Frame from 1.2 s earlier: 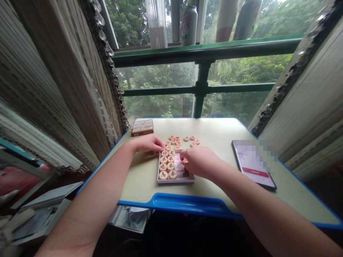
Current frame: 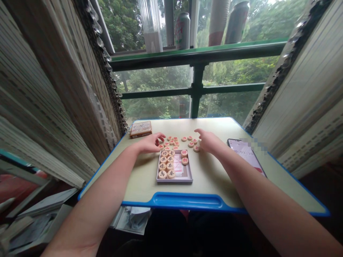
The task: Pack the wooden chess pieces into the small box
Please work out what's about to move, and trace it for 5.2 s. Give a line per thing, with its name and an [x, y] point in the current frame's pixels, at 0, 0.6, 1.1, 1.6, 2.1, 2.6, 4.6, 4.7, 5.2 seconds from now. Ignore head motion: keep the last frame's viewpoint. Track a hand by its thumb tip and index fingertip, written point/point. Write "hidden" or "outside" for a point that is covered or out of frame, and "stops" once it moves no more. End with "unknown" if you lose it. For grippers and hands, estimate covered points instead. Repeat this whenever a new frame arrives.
left hand: [161, 150]/[166, 140] [164, 143]/[167, 140] [170, 139]/[173, 140] [170, 140]/[174, 141] [168, 141]/[172, 140] [164, 138]/[171, 135] [167, 140]/[171, 141] [168, 140]/[171, 140] [172, 143]/[172, 141]
right hand: [203, 143]/[195, 131] [195, 143]/[188, 140] [201, 136]/[193, 133] [200, 138]/[194, 131] [194, 141]/[190, 137] [196, 136]/[190, 135] [191, 140]/[191, 139] [191, 138]/[192, 140] [191, 136]/[192, 138]

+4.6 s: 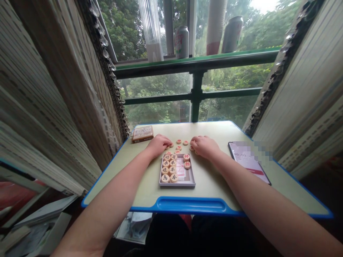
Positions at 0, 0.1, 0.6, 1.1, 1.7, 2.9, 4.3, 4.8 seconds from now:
round wooden chess piece with red character: hidden hidden [171, 146] [172, 138] [178, 142] [181, 148] [186, 164] [186, 163]
left hand: [168, 144]/[173, 145] [169, 144]/[173, 144] [174, 147]/[173, 144] [176, 139]/[174, 134] [178, 143]/[179, 135] [177, 148]/[178, 145] [178, 152]/[174, 156] [179, 153]/[175, 156]
right hand: [193, 143]/[192, 143] [192, 142]/[193, 143] [192, 140]/[193, 141] [192, 147]/[187, 143] [196, 133]/[191, 132] [181, 152]/[181, 147] [187, 165]/[190, 165] [187, 162]/[189, 161]

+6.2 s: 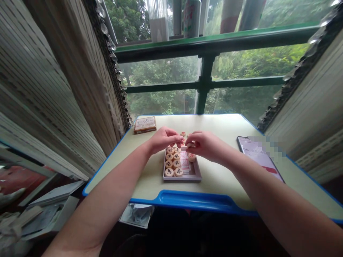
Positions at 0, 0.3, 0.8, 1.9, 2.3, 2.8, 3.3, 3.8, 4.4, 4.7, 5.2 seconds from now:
round wooden chess piece with red character: [189, 145] [191, 137] [192, 162] [194, 167] [194, 168] [193, 164] stops
left hand: [184, 139]/[183, 143] [180, 130]/[180, 137] [177, 129]/[175, 135] [177, 134]/[173, 141] [178, 136]/[173, 143] [178, 136]/[172, 143] [178, 136]/[170, 144] [177, 136]/[170, 143] [182, 138]/[175, 146] [183, 138]/[177, 147] [184, 139]/[178, 147]
right hand: [189, 148]/[186, 147] [188, 140]/[188, 137] [193, 168]/[190, 168] [197, 173]/[194, 173] [196, 170]/[192, 173] [194, 166]/[193, 167] [194, 165]/[191, 166] [195, 166]/[193, 166] [185, 148]/[186, 150] [196, 131]/[191, 129] [193, 135]/[190, 136]

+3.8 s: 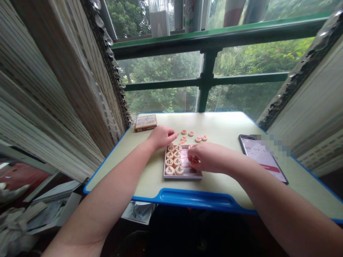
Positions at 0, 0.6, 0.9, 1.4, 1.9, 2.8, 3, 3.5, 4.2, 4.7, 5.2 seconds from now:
round wooden chess piece with red character: hidden hidden hidden hidden hidden hidden hidden hidden [200, 148] [196, 146] [195, 138]
left hand: [178, 134]/[171, 141] [183, 135]/[175, 144] [184, 136]/[177, 144] [184, 136]/[178, 144] [182, 131]/[179, 141] [183, 133]/[179, 142] [183, 134]/[178, 142] [182, 139]/[178, 144] [164, 151]/[174, 147] [165, 148]/[172, 144] [166, 142]/[171, 139]
right hand: [196, 164]/[194, 163] [186, 145]/[187, 147] [197, 128]/[192, 127] [193, 132]/[191, 133] [194, 133]/[193, 131] [195, 126]/[192, 125] [196, 126]/[194, 124] [197, 129]/[194, 128] [201, 148]/[200, 153] [195, 146]/[196, 152] [191, 137]/[192, 137]

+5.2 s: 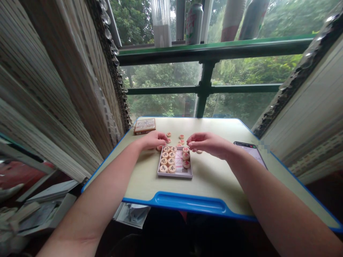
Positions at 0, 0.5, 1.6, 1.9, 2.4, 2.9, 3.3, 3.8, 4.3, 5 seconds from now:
round wooden chess piece with red character: [191, 145] [189, 168] [186, 165] [186, 161] stops
left hand: [164, 146]/[169, 144] [166, 145]/[168, 143] [168, 144]/[168, 144] [169, 144]/[168, 144] [169, 145]/[168, 145] [168, 144]/[168, 145] [169, 145]/[168, 145] [169, 145]/[168, 146] [167, 144]/[169, 145] [165, 145]/[175, 149]
right hand: [187, 144]/[189, 144] [191, 175]/[185, 172] [186, 168]/[184, 171] [186, 163]/[186, 166] [188, 161]/[184, 162] [187, 165]/[188, 165] stops

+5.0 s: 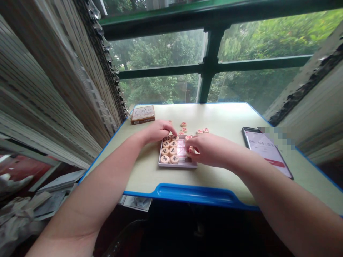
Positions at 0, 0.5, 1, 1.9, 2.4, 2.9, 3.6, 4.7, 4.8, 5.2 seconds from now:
left hand: [165, 133]/[176, 137] [167, 135]/[180, 138] [167, 131]/[179, 135] [180, 137]/[179, 136] [176, 129]/[177, 130] [181, 127]/[183, 134] [180, 125]/[178, 132] [174, 118]/[175, 126] stops
right hand: [191, 153]/[191, 153] [189, 152]/[190, 151] [190, 129]/[197, 136] [192, 126]/[196, 132] [197, 128]/[188, 128] [198, 129]/[186, 129] [196, 125]/[188, 125] [195, 130]/[193, 130] stops

